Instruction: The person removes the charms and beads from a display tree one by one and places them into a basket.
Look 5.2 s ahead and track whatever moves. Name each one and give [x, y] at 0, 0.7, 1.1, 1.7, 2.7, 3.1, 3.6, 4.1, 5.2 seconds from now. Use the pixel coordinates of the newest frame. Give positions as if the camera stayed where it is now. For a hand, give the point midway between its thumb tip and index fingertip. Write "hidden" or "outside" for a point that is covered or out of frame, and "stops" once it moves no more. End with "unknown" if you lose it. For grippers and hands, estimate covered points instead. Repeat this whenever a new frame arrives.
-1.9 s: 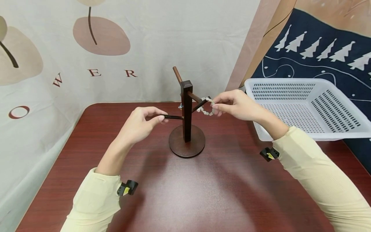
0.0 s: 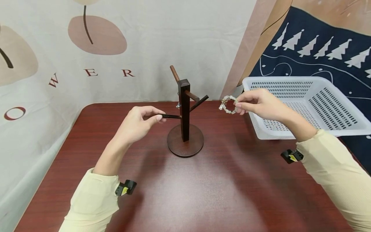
white beaded bracelet: [229, 104] [261, 105] [276, 111] [286, 120] [272, 127] [272, 127] [272, 127] hidden hidden
right hand: [231, 106] [264, 106] [279, 112] [290, 122] [290, 122] [286, 119] [268, 115] [245, 113] [208, 107]

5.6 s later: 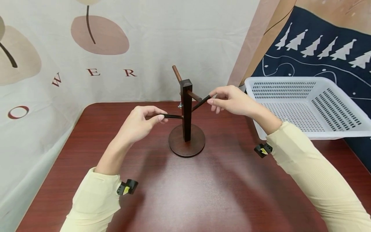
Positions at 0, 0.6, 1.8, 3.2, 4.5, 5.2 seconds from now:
left hand: [160, 117] [160, 117] [178, 102] [177, 101] [156, 92] [155, 92]
right hand: [203, 100] [202, 99] [204, 101] [209, 105] [207, 110] [190, 111]

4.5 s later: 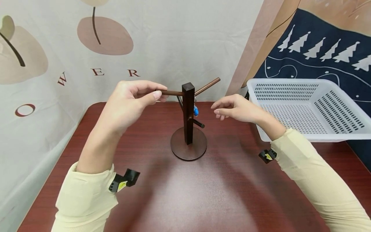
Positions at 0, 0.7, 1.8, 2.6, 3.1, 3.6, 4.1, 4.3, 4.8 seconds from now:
blue charm keychain: [196, 111] [196, 111] [201, 110] [213, 101] [219, 98] [224, 95] [229, 92] [232, 91] [233, 94]
right hand: [209, 111] [193, 111] [195, 111] [207, 103] [214, 100] [219, 97] [224, 94] [226, 94] [229, 96]

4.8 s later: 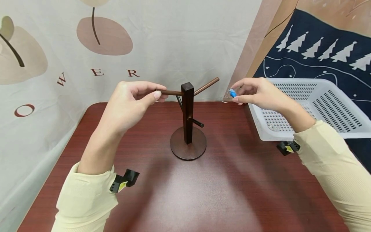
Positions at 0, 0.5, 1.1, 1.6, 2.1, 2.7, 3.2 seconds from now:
blue charm keychain: [232, 93] [246, 98] [273, 114] [288, 121] [290, 125] hidden hidden
right hand: [228, 95] [242, 100] [270, 115] [284, 123] [285, 126] [284, 122] unknown

